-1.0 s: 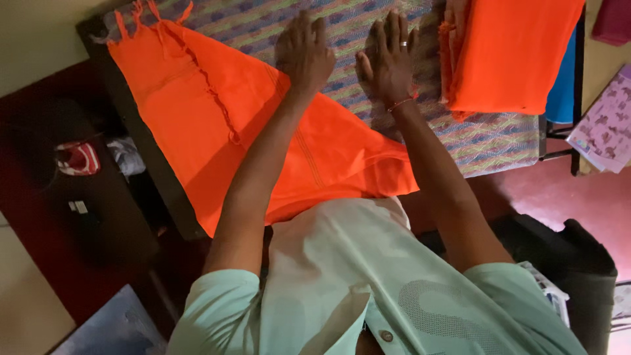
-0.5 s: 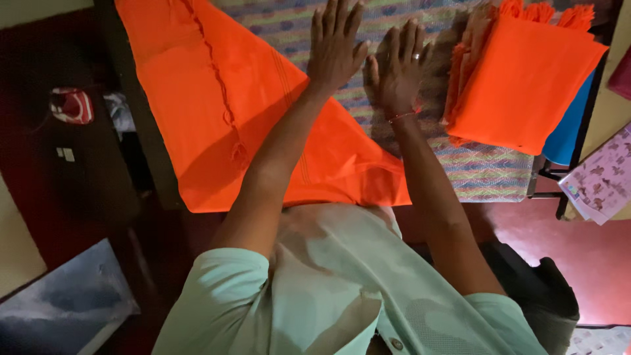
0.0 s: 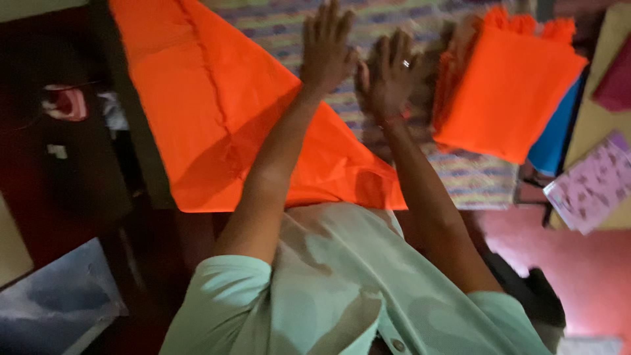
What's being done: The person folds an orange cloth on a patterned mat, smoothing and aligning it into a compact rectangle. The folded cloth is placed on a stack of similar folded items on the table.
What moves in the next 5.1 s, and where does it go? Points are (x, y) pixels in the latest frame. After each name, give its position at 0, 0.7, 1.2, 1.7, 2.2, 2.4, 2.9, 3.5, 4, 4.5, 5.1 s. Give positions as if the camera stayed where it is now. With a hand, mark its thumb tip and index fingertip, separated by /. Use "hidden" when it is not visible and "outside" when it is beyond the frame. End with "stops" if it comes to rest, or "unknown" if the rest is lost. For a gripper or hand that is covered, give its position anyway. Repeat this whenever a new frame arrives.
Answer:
orange fringed cloth: (246, 123) (246, 123) (255, 139) (236, 139) (264, 121) (265, 120) (274, 105) (279, 105) (272, 109) (272, 109) (292, 170)
left hand: (359, 48)/(352, 11) (248, 76)/(240, 74) (264, 140)/(252, 130) (304, 113)/(306, 72) (255, 109)/(268, 97) (279, 93)/(287, 84) (374, 27)/outside (332, 26)/(340, 30) (308, 93)/(320, 99) (326, 133)/(334, 131) (367, 270)/(359, 247)
right hand: (365, 62)/(390, 36) (368, 62)/(394, 34) (359, 93)/(367, 85) (299, 138)/(318, 108) (369, 104)/(376, 103) (373, 136)/(377, 136) (393, 144)/(390, 143) (378, 145)/(376, 144) (381, 233)/(389, 243) (391, 199)/(404, 186) (368, 235)/(362, 231)

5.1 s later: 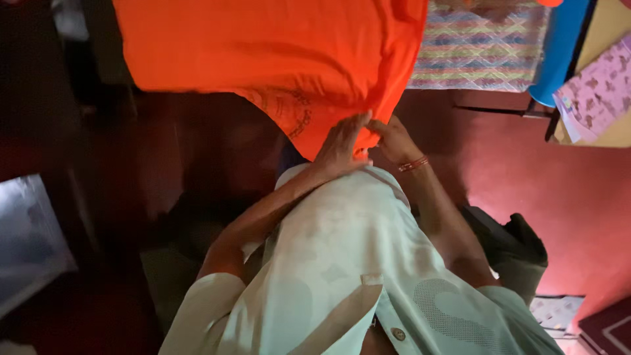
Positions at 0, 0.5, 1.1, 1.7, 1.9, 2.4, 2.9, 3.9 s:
orange fringed cloth: (281, 39) (253, 37) outside (208, 1) outside outside stops
left hand: (366, 157)/(362, 114) (324, 124)/(331, 110) (298, 121)/(295, 97) (196, 106)/(192, 104) (199, 106)/(189, 101) (240, 63)/(248, 71) (416, 82)/(420, 101) outside
right hand: (368, 119)/(361, 117) outside/(379, 11) outside outside outside (410, 19)/(389, 11) (502, 180)/(488, 168) (598, 255)/(588, 248)

